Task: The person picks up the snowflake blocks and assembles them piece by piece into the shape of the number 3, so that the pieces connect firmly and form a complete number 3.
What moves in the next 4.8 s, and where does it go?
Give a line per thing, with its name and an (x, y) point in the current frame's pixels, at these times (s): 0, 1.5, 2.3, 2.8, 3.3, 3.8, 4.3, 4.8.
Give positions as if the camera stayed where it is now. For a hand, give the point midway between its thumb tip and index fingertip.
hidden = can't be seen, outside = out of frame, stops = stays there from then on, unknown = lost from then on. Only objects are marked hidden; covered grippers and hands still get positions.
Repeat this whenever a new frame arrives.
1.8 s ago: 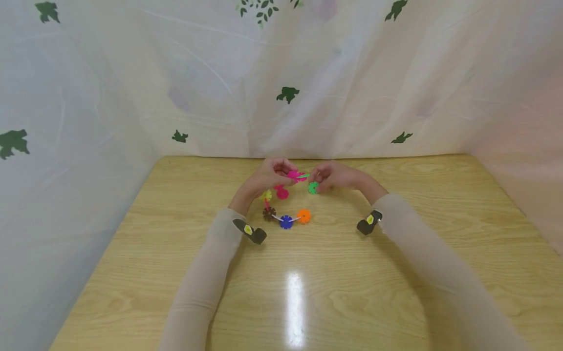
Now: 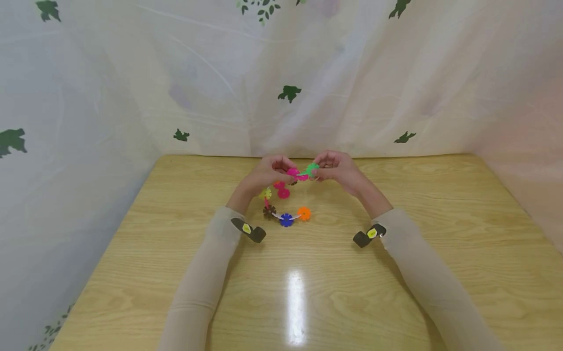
multicolored snowflake block assembly: (267, 194) (267, 192) (264, 192) (266, 194) (260, 191) (264, 186) (261, 195) (258, 170)
green snowflake block: (312, 170) (311, 168) (312, 177) (313, 179) (308, 181) (311, 184) (306, 183) (299, 186)
left hand: (297, 175) (296, 173) (298, 177) (300, 180) (296, 176) (291, 157) (278, 174) (284, 180)
right hand: (314, 169) (313, 167) (314, 176) (314, 177) (309, 181) (312, 184) (308, 182) (300, 186)

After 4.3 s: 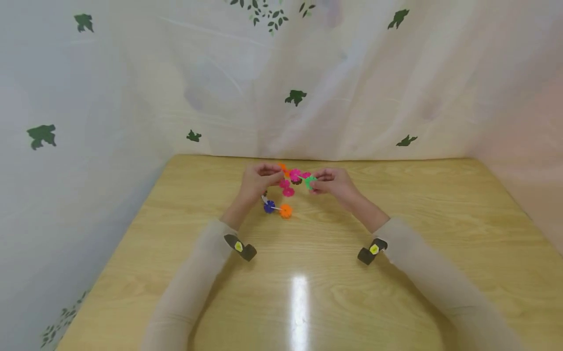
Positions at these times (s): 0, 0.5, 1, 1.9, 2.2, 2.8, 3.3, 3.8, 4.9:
multicolored snowflake block assembly: (267, 192) (266, 169) (271, 162) (266, 157) (269, 157) (268, 157) (268, 157) (268, 155) (276, 153)
green snowflake block: (311, 182) (303, 184) (297, 190) (283, 200) (280, 201) (280, 202) (281, 200) (284, 199) (287, 197)
pink snowflake block: (289, 192) (289, 192) (289, 192) (289, 192) (289, 192) (290, 192) (296, 193) (299, 189) (298, 176)
left hand: (284, 173) (289, 179) (289, 177) (279, 182) (278, 183) (278, 183) (278, 183) (281, 182) (285, 180)
right hand: (312, 182) (305, 185) (298, 192) (298, 193) (294, 192) (291, 194) (297, 194) (298, 190) (299, 174)

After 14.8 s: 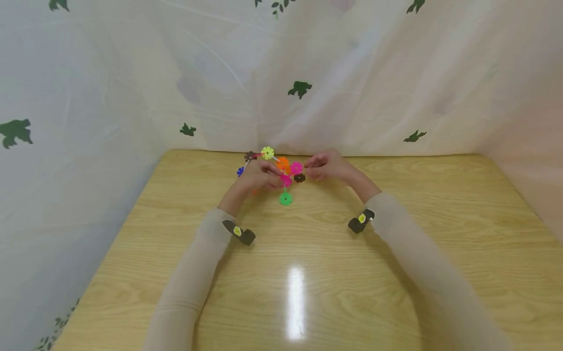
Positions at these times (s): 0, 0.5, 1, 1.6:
right hand: (307, 170) (300, 177) (302, 180) (308, 181)

